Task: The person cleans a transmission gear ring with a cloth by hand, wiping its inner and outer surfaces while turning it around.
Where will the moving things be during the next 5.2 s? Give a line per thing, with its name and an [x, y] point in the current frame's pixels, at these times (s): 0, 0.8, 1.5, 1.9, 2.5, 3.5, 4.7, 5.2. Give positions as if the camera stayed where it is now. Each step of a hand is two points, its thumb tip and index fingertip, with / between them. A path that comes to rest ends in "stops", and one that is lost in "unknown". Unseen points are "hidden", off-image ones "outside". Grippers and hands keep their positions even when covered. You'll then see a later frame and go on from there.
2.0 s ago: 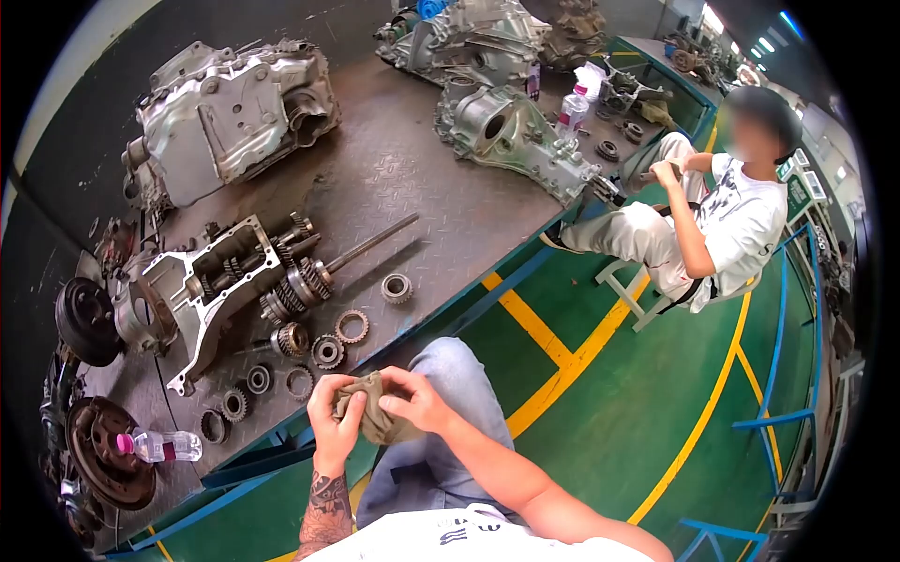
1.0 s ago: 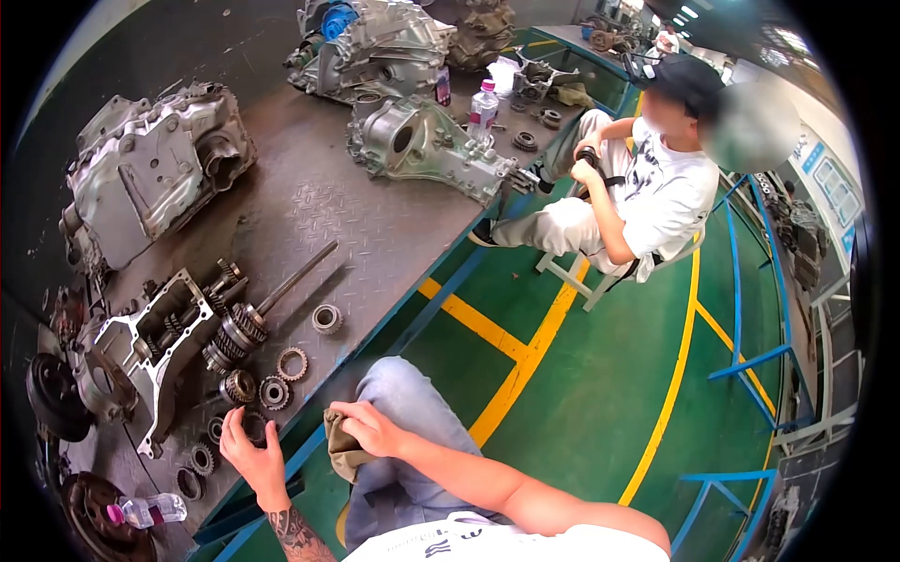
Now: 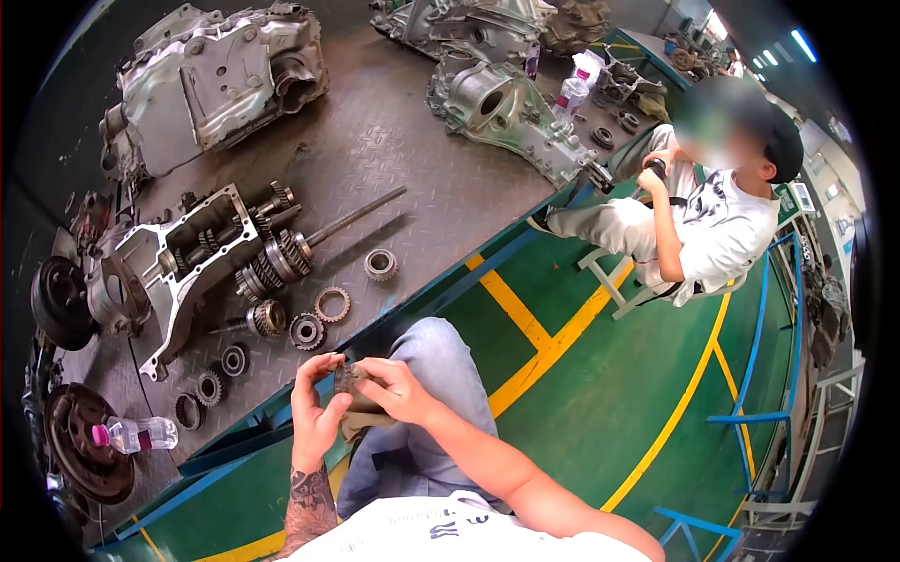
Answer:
olive-brown cloth rag: [361, 413] [372, 413] [359, 414] [358, 415] [373, 422] [361, 418] [368, 425] [375, 434]
dark metal gear ring: [342, 378] [358, 384] [347, 388] [347, 386] [352, 395] [346, 389] [349, 397] [347, 404]
left hand: [352, 397]/[327, 356] [371, 403]/[348, 363] [365, 399]/[336, 367] [359, 397]/[333, 365] [365, 415]/[336, 371] [363, 411]/[344, 367] [364, 416]/[339, 392] [364, 425]/[342, 390]
right hand: [358, 385]/[354, 377] [355, 382]/[353, 373] [353, 394]/[352, 371] [354, 394]/[355, 371] [351, 392]/[344, 379] [361, 397]/[354, 381] [350, 397]/[349, 366] [344, 410]/[341, 377]

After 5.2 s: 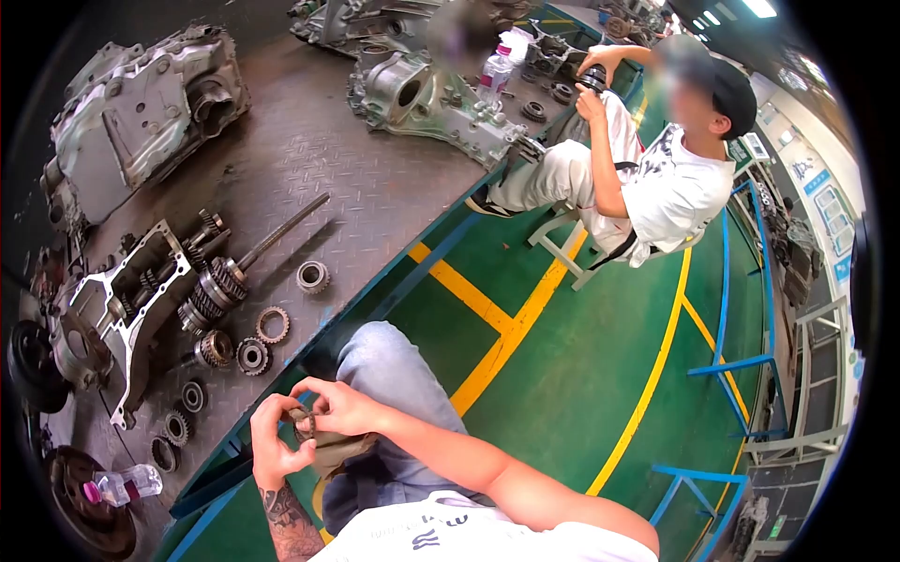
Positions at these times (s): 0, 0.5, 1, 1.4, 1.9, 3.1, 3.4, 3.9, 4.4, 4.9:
olive-brown cloth rag: [337, 448] [339, 446] [337, 446] [328, 426] [329, 427] [328, 420] [327, 419] [328, 421] [351, 442] [377, 435]
dark metal gear ring: [302, 423] [301, 412] [297, 410] [295, 405] [298, 405] [299, 405] [297, 404] [291, 402] [312, 417] [337, 406]
left hand: [321, 442]/[294, 410] [315, 425]/[290, 401] [308, 424]/[288, 397] [320, 423]/[299, 386] [320, 417]/[304, 386] unknown
right hand: [301, 429]/[294, 397] [305, 422]/[308, 411] [312, 417]/[312, 414] [306, 404]/[319, 388] [305, 406]/[312, 374] [313, 398]/[311, 372] [317, 392]/[312, 370] [349, 380]/[334, 339] [613, 152]/[632, 148] [624, 103]/[648, 107]

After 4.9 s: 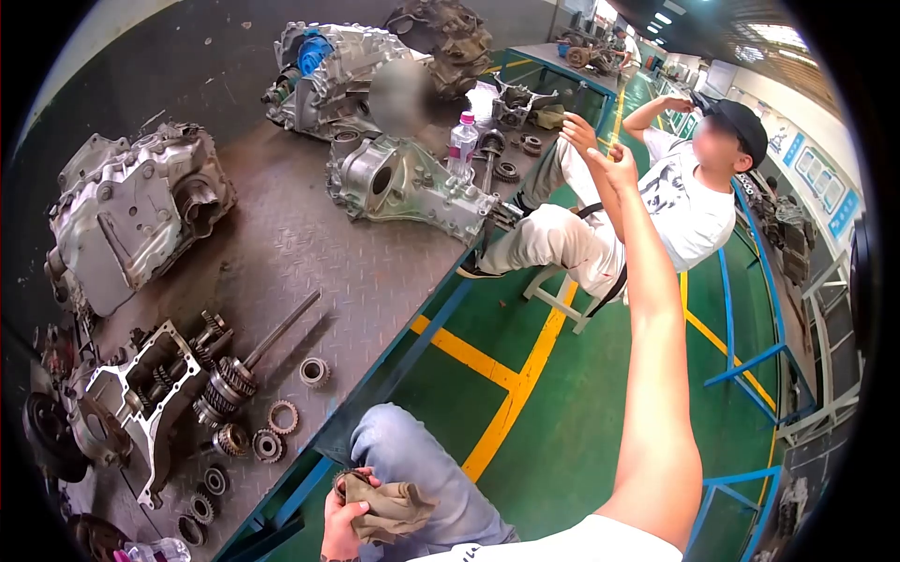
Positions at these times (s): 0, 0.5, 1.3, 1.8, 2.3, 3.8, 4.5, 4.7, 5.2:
olive-brown cloth rag: [390, 509] [399, 485] [391, 511] [360, 525] [355, 517] [328, 502] [296, 521] [274, 519] [313, 515]
dark metal gear ring: [350, 486] [371, 458] [363, 488] [334, 503] [331, 495] [303, 492] [258, 521] [251, 536] hidden
smartphone: hidden [607, 123] [357, 320] [354, 328] [348, 328] [355, 337] stops
left hand: [365, 506]/[364, 473] [378, 478]/[387, 453] [376, 515]/[386, 483] [346, 526]/[355, 494] [344, 518]/[351, 485] [279, 501]/[301, 472] [242, 537]/[248, 500] outside/[235, 510] [322, 543]/[296, 498]
right hand: [589, 149]/[613, 145] [596, 127]/[594, 119] [367, 341]/[369, 305] [346, 354]/[370, 316] [335, 349]/[355, 313] [327, 494]/[325, 474] [331, 480]/[320, 485] [332, 545]/[311, 544] [328, 529]/[319, 523]

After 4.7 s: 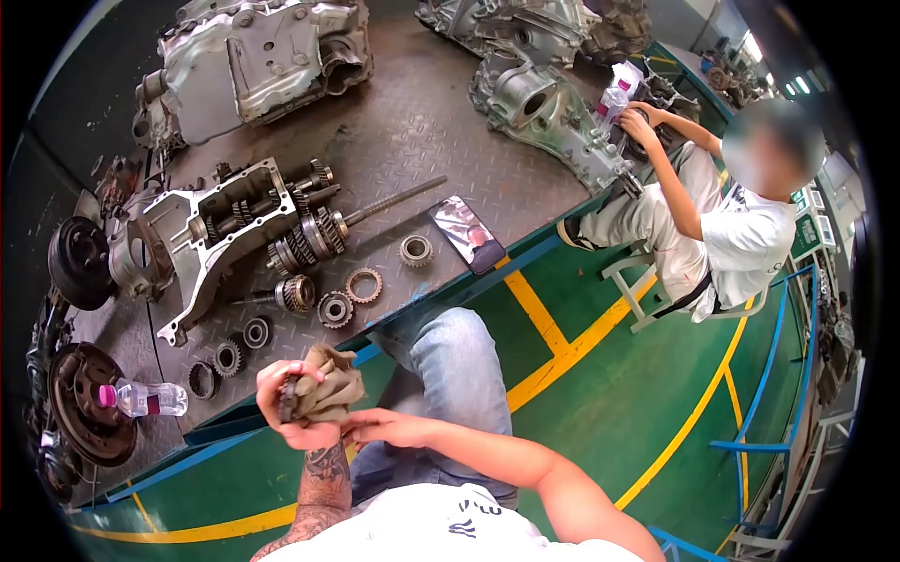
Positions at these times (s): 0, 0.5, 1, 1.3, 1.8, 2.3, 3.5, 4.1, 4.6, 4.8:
olive-brown cloth rag: [326, 386] [368, 395] [374, 395] [376, 392] [377, 391] [382, 394] [386, 396] [365, 381] [370, 378] [371, 378]
left hand: [277, 437]/[282, 365] [366, 428]/[355, 371] [368, 426]/[365, 369] [369, 425]/[366, 368] [369, 421]/[369, 366] [375, 424]/[377, 371] [382, 429]/[389, 379] [358, 418]/[359, 365] [355, 411]/[360, 355] [353, 407]/[363, 354]
right hand: [355, 437]/[331, 429] [358, 418]/[347, 410] [359, 421]/[348, 402] [359, 414]/[350, 398] [361, 412]/[349, 397] [364, 413]/[353, 404] [368, 423]/[360, 398] [363, 401]/[350, 397] [366, 407]/[357, 390] [367, 408]/[353, 398]

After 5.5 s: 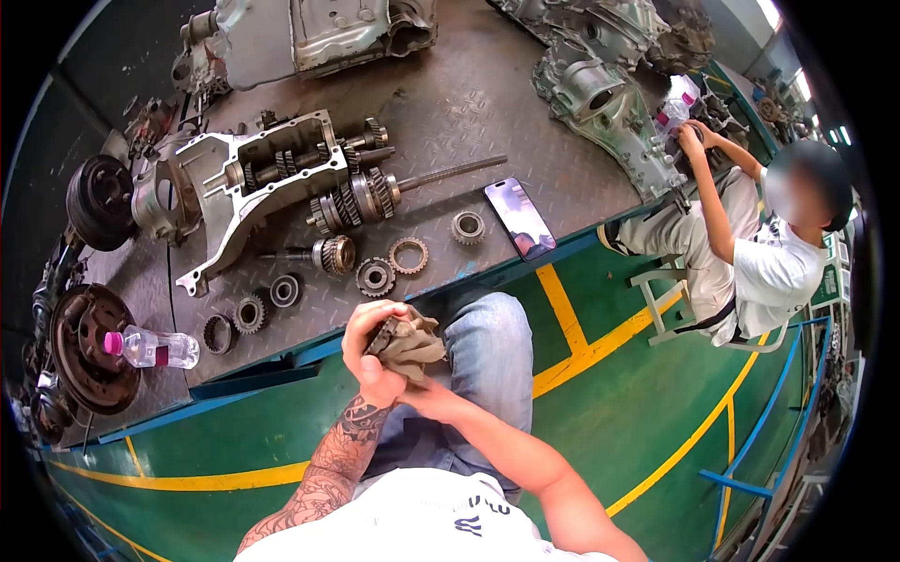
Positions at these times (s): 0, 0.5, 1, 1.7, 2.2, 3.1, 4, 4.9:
olive-brown cloth rag: [408, 346] [408, 340] [408, 342] [401, 329] [407, 331] [401, 341] [405, 340] [412, 340]
dark metal gear ring: [380, 336] [360, 303] [359, 294] [357, 286] [367, 284] [359, 287] [362, 288] [369, 286]
left hand: [369, 360]/[391, 307] [332, 305]/[376, 278] [336, 292]/[372, 271] [346, 287]/[363, 264] [357, 292]/[373, 269] [345, 293]/[365, 269] [349, 295]/[368, 272] [356, 293]/[377, 271]
right hand: [388, 391]/[378, 375] [393, 403]/[379, 384] [388, 412]/[376, 388] [398, 415]/[378, 370] [403, 389]/[391, 352] [398, 421]/[384, 375] [399, 406]/[397, 356] [399, 409]/[394, 361]

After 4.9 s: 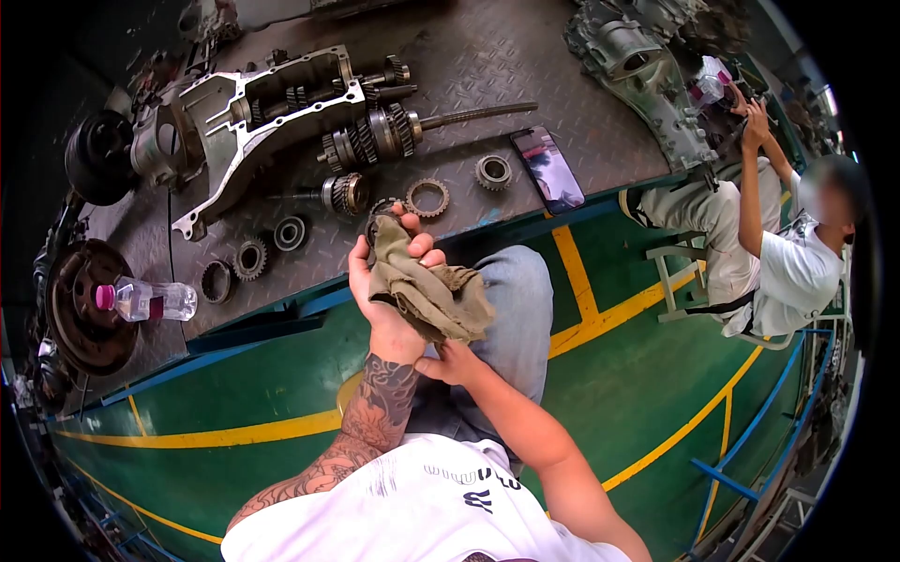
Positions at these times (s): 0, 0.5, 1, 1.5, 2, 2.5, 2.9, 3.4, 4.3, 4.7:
dark metal gear ring: [384, 226] [382, 228] [383, 231] [377, 240] [380, 248] [370, 249] [375, 251] [383, 254] [370, 261] [383, 264]
left hand: [369, 234]/[394, 209] [362, 233]/[390, 209] [358, 236]/[394, 211] [351, 245]/[393, 217] [348, 250]/[395, 220] [340, 251]/[385, 220] [343, 252]/[389, 222] [352, 253]/[397, 228] [337, 264]/[388, 233] [349, 267]/[401, 237]

